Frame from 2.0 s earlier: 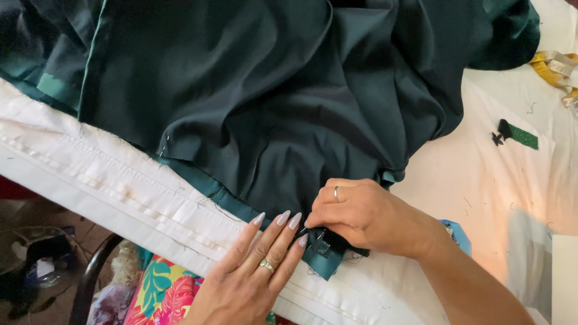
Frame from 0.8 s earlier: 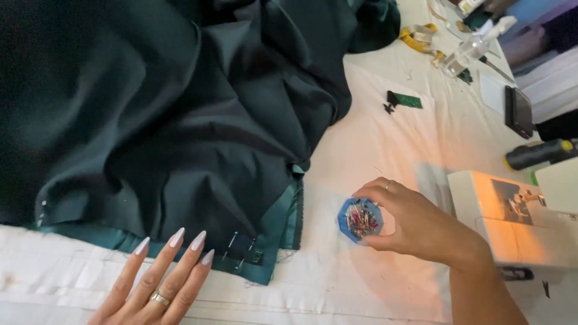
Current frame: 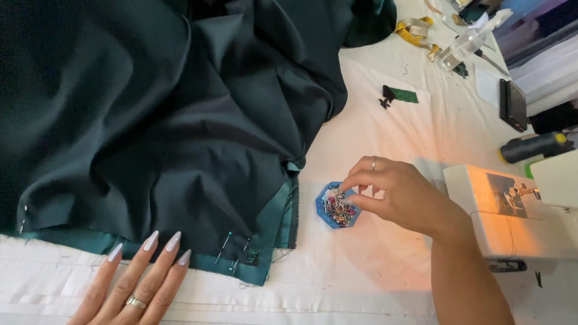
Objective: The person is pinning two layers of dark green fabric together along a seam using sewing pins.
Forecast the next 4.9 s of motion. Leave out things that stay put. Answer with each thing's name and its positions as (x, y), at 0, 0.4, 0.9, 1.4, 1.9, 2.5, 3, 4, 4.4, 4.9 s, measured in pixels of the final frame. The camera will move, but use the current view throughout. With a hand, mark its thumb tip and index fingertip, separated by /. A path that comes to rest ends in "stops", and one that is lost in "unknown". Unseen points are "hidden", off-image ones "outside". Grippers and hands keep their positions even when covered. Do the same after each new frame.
yellow-headed sewing pin: hidden hidden (349, 195) (350, 183) (213, 272) (199, 263) (206, 234) (205, 237) (205, 237) (204, 242)
left hand: (173, 298)/(184, 252) (178, 299)/(185, 254) (170, 292)/(183, 251) outside/(183, 253) outside/(172, 302) (185, 271)/(189, 270) outside/(195, 252) outside/(207, 251) stops
right hand: (348, 200)/(343, 192) (346, 203)/(342, 205) (358, 195)/(354, 195) (362, 182)/(347, 168) (221, 273)/(216, 266) (195, 249)/(187, 254) (214, 214)/(206, 223) (207, 224)/(208, 231) (217, 213)/(205, 229) (214, 225)/(200, 236)

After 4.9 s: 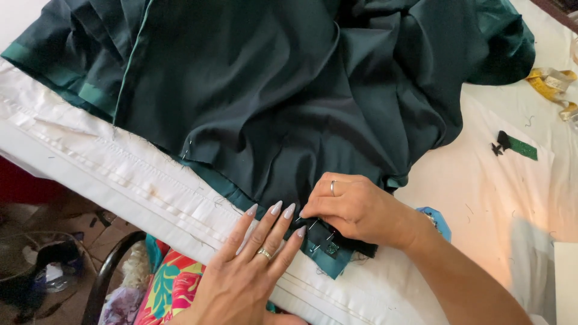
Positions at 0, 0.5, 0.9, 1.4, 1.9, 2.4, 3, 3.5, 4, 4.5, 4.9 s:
left hand: outside/(303, 228) outside/(303, 229) outside/(304, 230) outside/(295, 225) outside/(293, 228) outside/(292, 229) outside/(292, 229) outside/(292, 230) outside/(293, 230) outside/(302, 225) (286, 249)/(320, 224)
right hand: (317, 208)/(302, 212) (316, 209)/(308, 218) (347, 199)/(335, 187) (312, 211)/(316, 215) (313, 211)/(311, 212) (310, 209)/(308, 217) (321, 205)/(317, 214) (316, 205)/(319, 213) (309, 210)/(311, 213) (344, 207)/(327, 191) (425, 217)/(420, 213)

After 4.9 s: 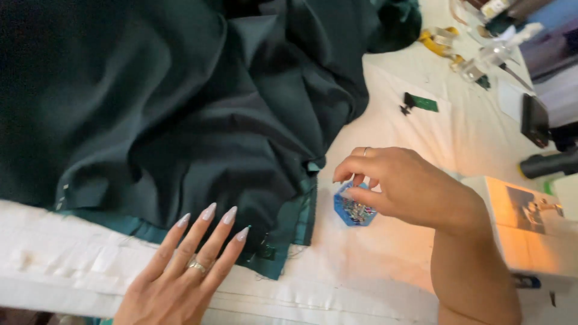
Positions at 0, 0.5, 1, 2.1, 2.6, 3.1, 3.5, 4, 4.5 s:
green-headed sewing pin: hidden hidden (365, 205) hidden (251, 300) (172, 237) (180, 213) (180, 214) (183, 209)
loose dark thread: hidden hidden hidden hidden (139, 255) (139, 255) (147, 232) (145, 261) hidden
left hand: (214, 269)/(243, 232) (223, 274)/(239, 242) (199, 290)/(199, 239) outside/(276, 295) (245, 310)/(239, 312) (158, 240)/(149, 236) (141, 242)/(144, 239) (142, 265)/(120, 243) (125, 235)/(131, 231)
right hand: (344, 194)/(341, 191) (375, 207)/(366, 198) (368, 205)/(369, 207) (300, 309)/(296, 300) outside/(254, 305) (189, 225)/(184, 227) (196, 205)/(192, 206) (195, 205)/(192, 206) (197, 201)/(197, 202)

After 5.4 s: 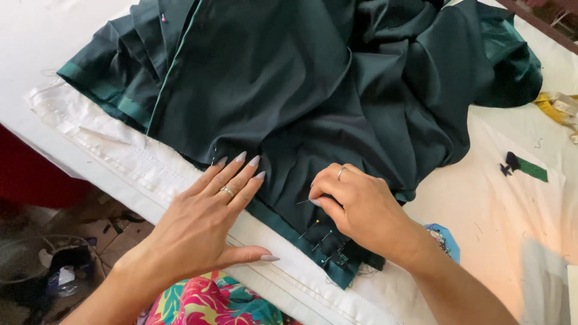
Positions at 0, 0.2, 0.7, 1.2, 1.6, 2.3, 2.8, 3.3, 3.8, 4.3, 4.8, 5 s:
green-headed sewing pin: (303, 201) (306, 201) (301, 213) (300, 214) (300, 213) (301, 214) (302, 213) (298, 215) stops
left hand: (273, 258)/(262, 173) (273, 262)/(262, 176) (305, 306)/(292, 224) (305, 312)/(293, 224) (307, 304)/(290, 222) (307, 311)/(294, 221) (295, 324)/(291, 224) (296, 322)/(289, 225) (295, 323)/(289, 224) (297, 322)/(290, 223) (294, 324)/(290, 224) outside/(289, 224)
right hand: (317, 198)/(316, 198) (319, 199)/(317, 197) (325, 197)/(319, 208) (321, 199)/(321, 213) (319, 200)/(321, 212) (323, 197)/(324, 215) (325, 202)/(311, 208) (323, 199)/(307, 210) (319, 199)/(309, 210) (317, 200)/(311, 211) (320, 200)/(306, 209) (317, 202)/(304, 211)

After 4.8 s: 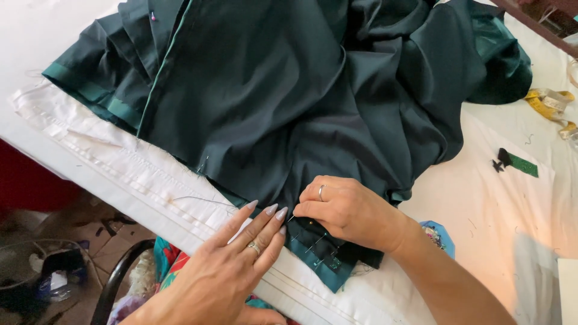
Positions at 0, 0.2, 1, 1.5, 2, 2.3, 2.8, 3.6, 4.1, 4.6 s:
green-headed sewing pin: (291, 218) (289, 218) (305, 216) (300, 218) (294, 220) stops
left hand: outside/(283, 228) outside/(282, 228) outside/(302, 227) (287, 279)/(304, 228) (283, 254)/(303, 224) (249, 269)/(268, 220) (234, 286)/(247, 213) (248, 291)/(255, 217) (250, 285)/(255, 217) (247, 291)/(255, 220)
right hand: (313, 203)/(299, 212) (310, 204)/(297, 214) (312, 215)/(308, 211) (310, 209)/(305, 212) (455, 257)/(439, 246) (459, 258)/(446, 251) (440, 251)/(430, 242) (460, 247)/(452, 245) (457, 248)/(450, 247) (476, 252)/(468, 240)

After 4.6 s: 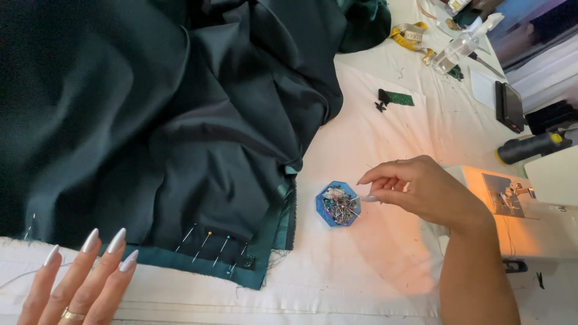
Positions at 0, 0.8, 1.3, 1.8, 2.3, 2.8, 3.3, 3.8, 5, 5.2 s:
silver sewing pin: hidden hidden (334, 200) (342, 173) (133, 289) (168, 240) (174, 230) (167, 231) hidden hidden
left hand: outside/(139, 258) (223, 307)/(207, 275) (209, 301)/(193, 275) outside/(156, 313) (126, 313)/(138, 304) (158, 289)/(123, 251) (171, 324)/(113, 230) outside/(152, 259) outside/(147, 257) outside/(150, 256)
right hand: (370, 197)/(363, 187) (365, 207)/(363, 206) (342, 200)/(334, 201) (352, 172)/(348, 170) (133, 281)/(140, 278) (185, 238)/(172, 233) (189, 211)/(183, 219) (193, 205)/(175, 219) (178, 219)/(190, 233) (185, 222)/(190, 230)

